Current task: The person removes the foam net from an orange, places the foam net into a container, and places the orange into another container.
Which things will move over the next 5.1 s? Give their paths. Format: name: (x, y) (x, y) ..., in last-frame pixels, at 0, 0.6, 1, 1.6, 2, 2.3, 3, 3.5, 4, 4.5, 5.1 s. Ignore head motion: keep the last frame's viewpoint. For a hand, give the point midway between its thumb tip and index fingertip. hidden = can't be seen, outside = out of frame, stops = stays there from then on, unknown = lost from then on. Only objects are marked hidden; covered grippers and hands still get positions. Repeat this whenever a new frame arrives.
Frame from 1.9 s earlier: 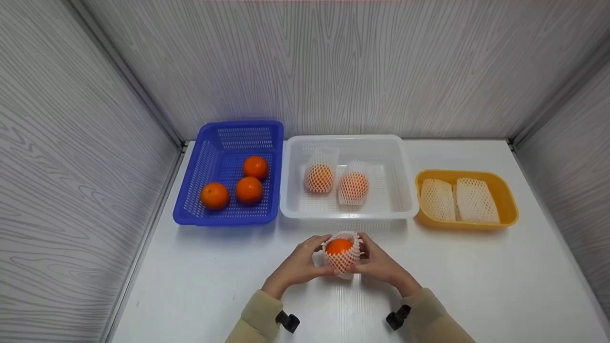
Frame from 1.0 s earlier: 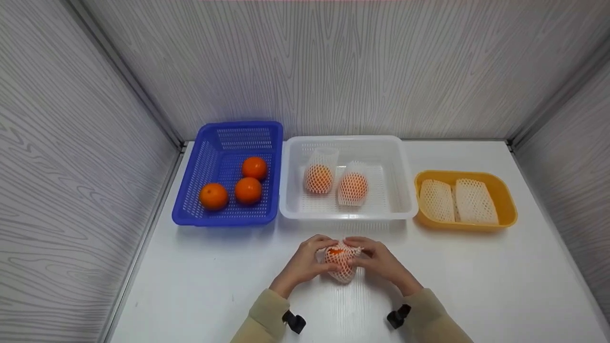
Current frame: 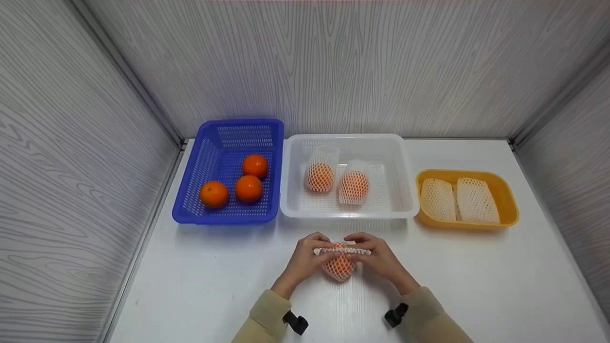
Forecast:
white foam net: (340, 260) (339, 261) (338, 261) (346, 260) (341, 256) (341, 253) (338, 254) (341, 247) (345, 243) (359, 226) (420, 191)
right hand: (340, 248) (341, 245) (342, 246) (345, 241) (344, 244) (345, 245) (341, 244) (343, 233) (346, 233) (359, 219) (418, 185)

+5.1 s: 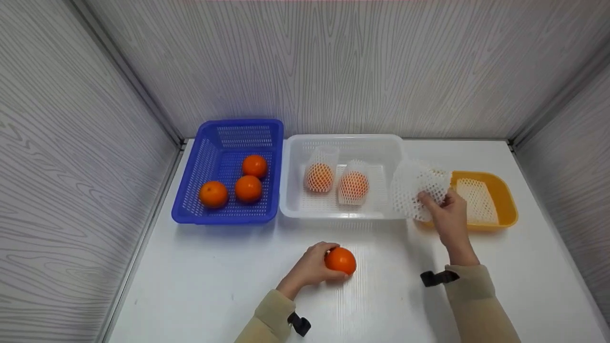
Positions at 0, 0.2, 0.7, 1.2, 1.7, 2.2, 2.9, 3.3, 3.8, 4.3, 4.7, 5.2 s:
orange: (341, 262) (341, 262) (341, 262) (341, 262) (341, 262) (339, 262) (323, 245) (301, 222) (264, 190) (242, 172) (233, 170) (226, 168)
white foam net: (419, 191) (436, 189) (441, 192) (439, 197) stops
left hand: (340, 256) (340, 256) (340, 256) (340, 256) (340, 256) (339, 256) (323, 238) (300, 216) (262, 182) (239, 163) (230, 161) (223, 157)
right hand: (418, 186) (437, 179) (448, 182) (445, 190) (441, 182) (416, 183) (370, 192) (347, 200) (320, 207) (299, 211) (282, 218) (271, 226)

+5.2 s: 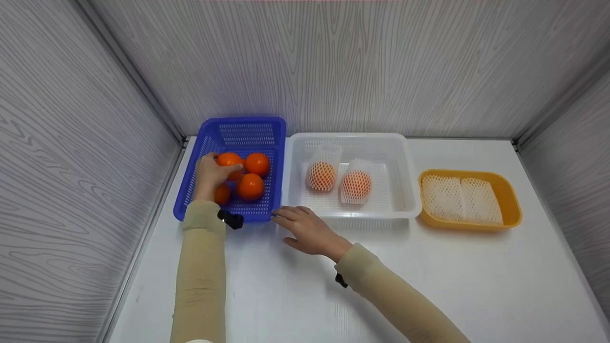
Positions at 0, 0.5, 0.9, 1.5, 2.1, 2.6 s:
orange: (229, 166) (233, 173) (237, 176) stops
left hand: (225, 155) (229, 162) (234, 163) (232, 168) (236, 156) (244, 155)
right hand: (274, 224) (274, 226) (274, 226) (275, 226) (280, 215) (310, 189)

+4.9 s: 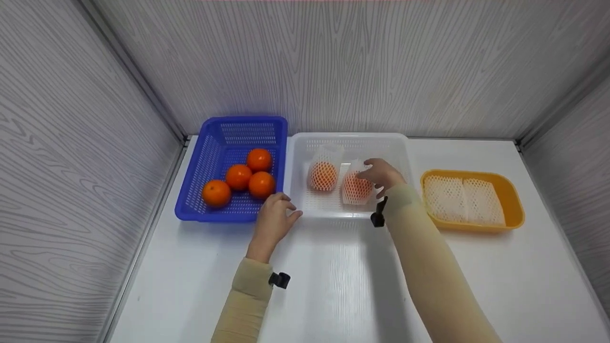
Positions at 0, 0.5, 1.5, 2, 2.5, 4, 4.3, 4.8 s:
orange: (357, 186) (358, 188) (363, 168) (362, 182) (361, 228) (352, 251) stops
white foam net: (357, 184) (358, 187) (363, 168) (363, 181) (361, 228) (353, 253) stops
left hand: (295, 206) (295, 206) (294, 206) (294, 206) (295, 207) (341, 244) stops
right hand: (357, 165) (358, 172) (363, 149) (365, 168) (363, 214) (351, 242) (350, 241) (351, 246)

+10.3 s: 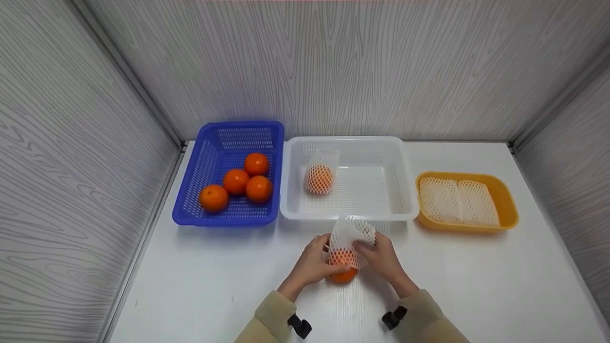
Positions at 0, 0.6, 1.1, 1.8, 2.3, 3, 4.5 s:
orange: (342, 267) (343, 267) (344, 266) (344, 266) (345, 266) (344, 267) (264, 200)
white foam net: (350, 242) (367, 233) (422, 198) (441, 194) stops
left hand: (339, 246) (341, 257) (342, 258) (343, 257) (343, 258) (343, 259) (261, 190)
right hand: (349, 232) (365, 225) (422, 192) (447, 183) (434, 195) (432, 187) (338, 206)

